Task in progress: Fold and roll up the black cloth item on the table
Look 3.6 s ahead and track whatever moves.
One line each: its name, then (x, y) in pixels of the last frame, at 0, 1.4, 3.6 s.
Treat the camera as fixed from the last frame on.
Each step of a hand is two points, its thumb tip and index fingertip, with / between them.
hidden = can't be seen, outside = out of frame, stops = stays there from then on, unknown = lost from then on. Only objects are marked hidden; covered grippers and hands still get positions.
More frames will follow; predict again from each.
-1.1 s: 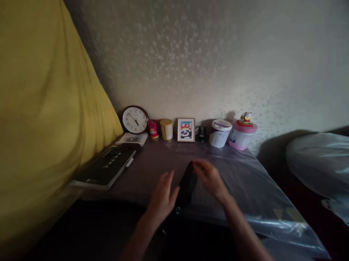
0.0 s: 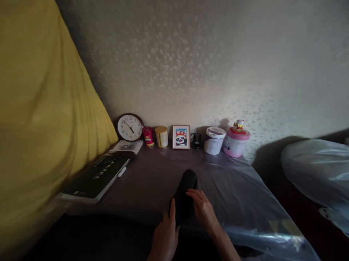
black folding umbrella: (184, 197) (174, 194) (195, 196)
left hand: (174, 225)/(173, 200) (156, 215)/(153, 195) (177, 219)/(176, 192)
right hand: (197, 201)/(186, 195) (216, 196)/(211, 194) (213, 201)/(207, 198)

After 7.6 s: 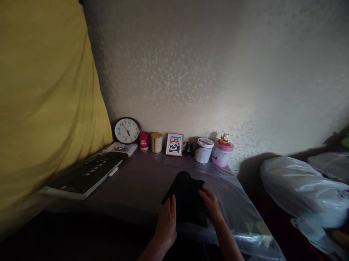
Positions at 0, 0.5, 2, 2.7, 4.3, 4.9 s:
black folding umbrella: (185, 200) (182, 200) (180, 195) (183, 197) (176, 197) (179, 198)
left hand: (166, 227)/(173, 198) (171, 220)/(175, 202) (168, 211)/(176, 197) (166, 223)/(174, 196) (171, 223)/(172, 198) (176, 223)/(177, 197)
right hand: (199, 190)/(199, 189) (175, 178)/(178, 176) (181, 173)/(178, 173) (206, 186)/(204, 189) (176, 175)/(177, 175) (170, 187)/(166, 188)

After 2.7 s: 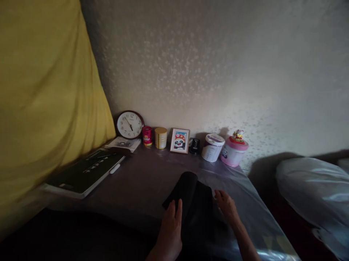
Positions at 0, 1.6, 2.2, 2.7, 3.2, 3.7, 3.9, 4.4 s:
black folding umbrella: (190, 204) (182, 202) (185, 204) (186, 201) stops
left hand: (170, 233)/(180, 201) (176, 233)/(178, 203) (182, 232)/(183, 202) (171, 219)/(181, 201) (172, 223)/(179, 201) (170, 228)/(176, 199) (171, 225)/(174, 196) (169, 229)/(176, 201)
right hand: (216, 190)/(214, 193) (182, 177)/(183, 176) (176, 190)/(171, 191) (185, 178)/(181, 178) (186, 179)/(182, 178) (213, 198)/(209, 198) (209, 189)/(206, 198) (206, 189)/(205, 193)

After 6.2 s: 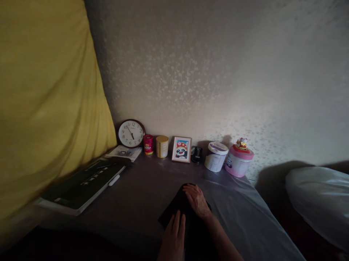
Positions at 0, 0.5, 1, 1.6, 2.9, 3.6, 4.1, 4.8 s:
black folding umbrella: (188, 216) (186, 216) (189, 220) (188, 218) (183, 222) (184, 218) stops
left hand: (178, 247)/(184, 216) (181, 249)/(183, 217) (178, 251)/(182, 216) (171, 250)/(179, 213) (171, 253)/(172, 217) (170, 251)/(179, 224) (168, 246)/(177, 223) (166, 237)/(181, 217)

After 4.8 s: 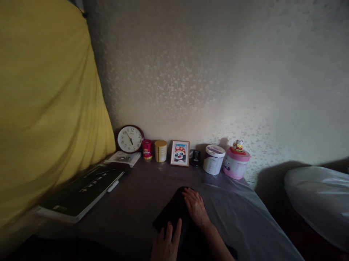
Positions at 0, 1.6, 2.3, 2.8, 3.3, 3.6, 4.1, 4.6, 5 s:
black folding umbrella: (183, 220) (192, 229) (194, 230) (189, 230) stops
left hand: (165, 243)/(180, 222) outside/(176, 223) outside/(179, 224) outside/(174, 230) outside/(185, 228) outside/(185, 230) outside/(185, 226) (173, 260)/(183, 224) outside/(180, 226)
right hand: (186, 201)/(181, 196) (217, 220)/(211, 215) (196, 204)/(196, 204) (180, 205)/(182, 201) (177, 213)/(172, 216) (178, 218)/(174, 220) (189, 187)/(187, 190) (217, 216)/(214, 218) (205, 212)/(206, 217)

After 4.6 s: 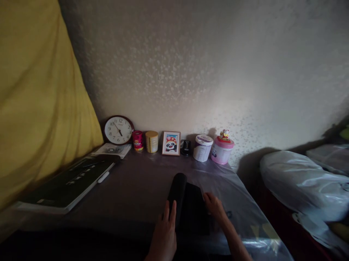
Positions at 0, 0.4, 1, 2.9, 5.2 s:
left hand: (166, 231)/(175, 203) (166, 233)/(172, 204) (165, 231)/(171, 215) (173, 226)/(172, 203) (173, 222)/(179, 210)
right hand: (204, 194)/(202, 196) (194, 192)/(194, 195) (173, 187)/(176, 183) (199, 193)/(197, 198) unknown

